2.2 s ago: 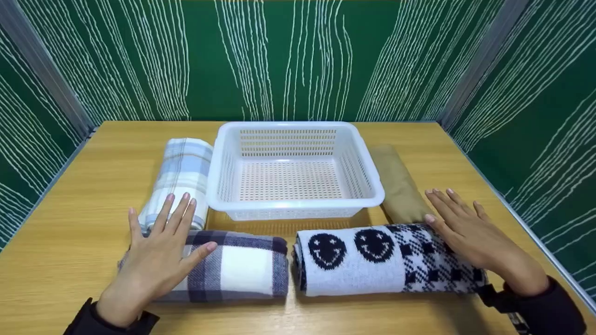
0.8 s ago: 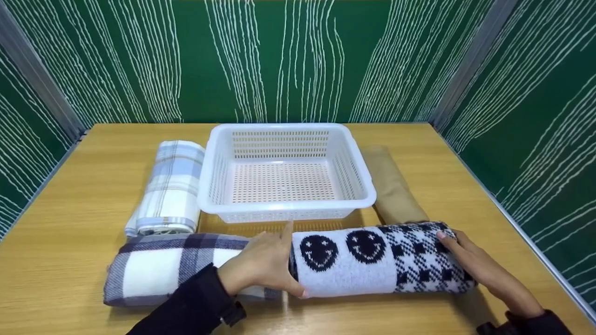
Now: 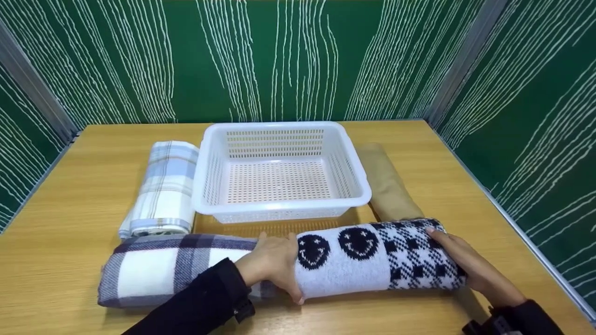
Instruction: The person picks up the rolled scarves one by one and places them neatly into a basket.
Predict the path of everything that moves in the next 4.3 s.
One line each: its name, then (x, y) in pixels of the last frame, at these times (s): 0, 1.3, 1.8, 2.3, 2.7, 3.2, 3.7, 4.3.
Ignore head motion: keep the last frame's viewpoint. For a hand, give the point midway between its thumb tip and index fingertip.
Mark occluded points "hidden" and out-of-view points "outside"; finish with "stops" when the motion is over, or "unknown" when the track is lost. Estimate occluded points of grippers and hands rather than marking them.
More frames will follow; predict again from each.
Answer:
black and white smiley houndstooth scarf: (374, 258) (388, 239) (398, 226) (387, 218) (351, 206) (307, 171) (291, 143) (281, 123)
left hand: (310, 270) (316, 239) (318, 215) (308, 210) (262, 189) (225, 158) (216, 123) (218, 101)

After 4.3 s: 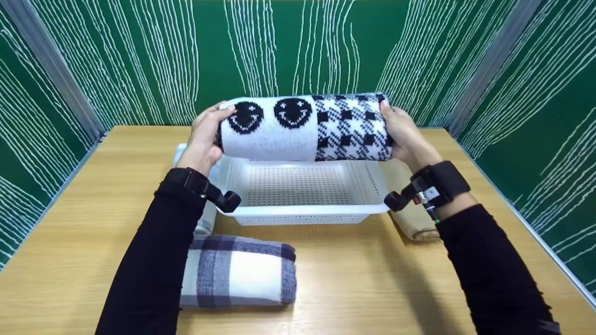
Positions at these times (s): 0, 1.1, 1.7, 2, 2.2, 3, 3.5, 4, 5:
black and white smiley houndstooth scarf: (305, 128) (301, 144) (303, 148) (302, 151) (302, 154) (301, 158) stops
left hand: (244, 105) (248, 120) (250, 123) (251, 123) (252, 124) (251, 135) (250, 143) (252, 144) (209, 158)
right hand: (392, 104) (375, 119) (372, 128) (374, 127) (372, 127) (369, 136) (372, 135) (374, 134) (388, 136)

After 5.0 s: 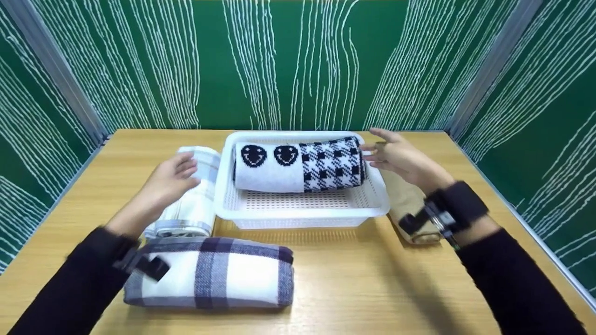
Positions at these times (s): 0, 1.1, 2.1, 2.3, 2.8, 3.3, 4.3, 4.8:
purple and white plaid scarf: (210, 273) (210, 273) (211, 273) (211, 275) (223, 284) (257, 278) (305, 179) (303, 170)
left hand: (207, 164) (160, 253) (169, 255) (167, 257) (174, 266) (196, 262) (243, 163) (249, 158)
right hand: (385, 142) (319, 286) (295, 256) (294, 258) (305, 261) (343, 254) (390, 161) (375, 153)

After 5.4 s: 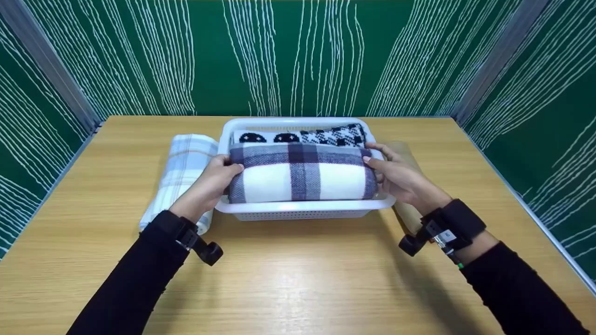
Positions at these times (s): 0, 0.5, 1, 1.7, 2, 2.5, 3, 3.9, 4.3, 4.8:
light blue and white plaid scarf: (183, 181) (183, 181) (183, 181) (183, 181) (183, 181) (183, 181) (183, 181) (187, 181) (185, 189) (175, 211)
left hand: (251, 160) (253, 157) (259, 170) (261, 182) (257, 174) (259, 175) (207, 154) (200, 180) (196, 188) (187, 208)
right hand: (376, 152) (370, 159) (367, 165) (363, 171) (361, 171) (365, 169) (387, 150) (390, 154) stops

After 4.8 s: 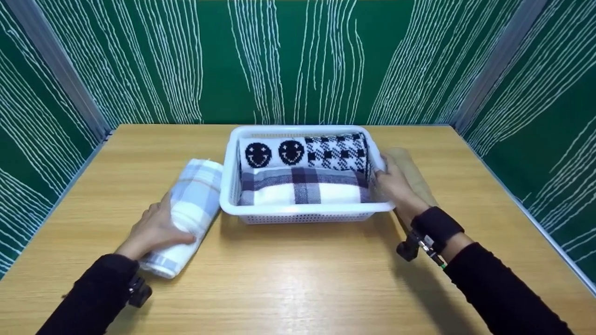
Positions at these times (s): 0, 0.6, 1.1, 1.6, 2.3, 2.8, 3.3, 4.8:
light blue and white plaid scarf: (185, 215) (171, 243) (170, 252) (172, 259) (202, 266) (241, 267) (276, 264) (309, 259)
left hand: (197, 212) (176, 240) (173, 251) (177, 258) (209, 264) (248, 265) (282, 262) (238, 250)
right hand: (392, 160) (391, 160) (391, 160) (391, 160) (392, 160) (392, 160) (391, 159) (416, 216)

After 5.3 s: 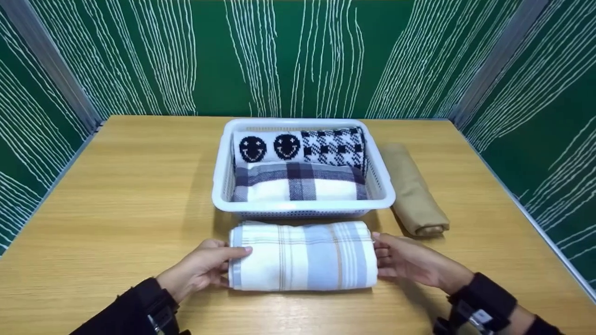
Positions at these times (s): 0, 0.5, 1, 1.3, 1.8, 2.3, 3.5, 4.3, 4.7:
light blue and white plaid scarf: (303, 256) (305, 258) (302, 267) (300, 263) (316, 211) (320, 153) (304, 132) stops
left hand: (261, 250) (270, 250) (267, 253) (256, 246) (256, 197) (264, 137) (265, 120) (264, 127) (265, 127)
right hand: (381, 239) (370, 241) (372, 248) (378, 244) (398, 192) (393, 135) (365, 115) (359, 121) (364, 121)

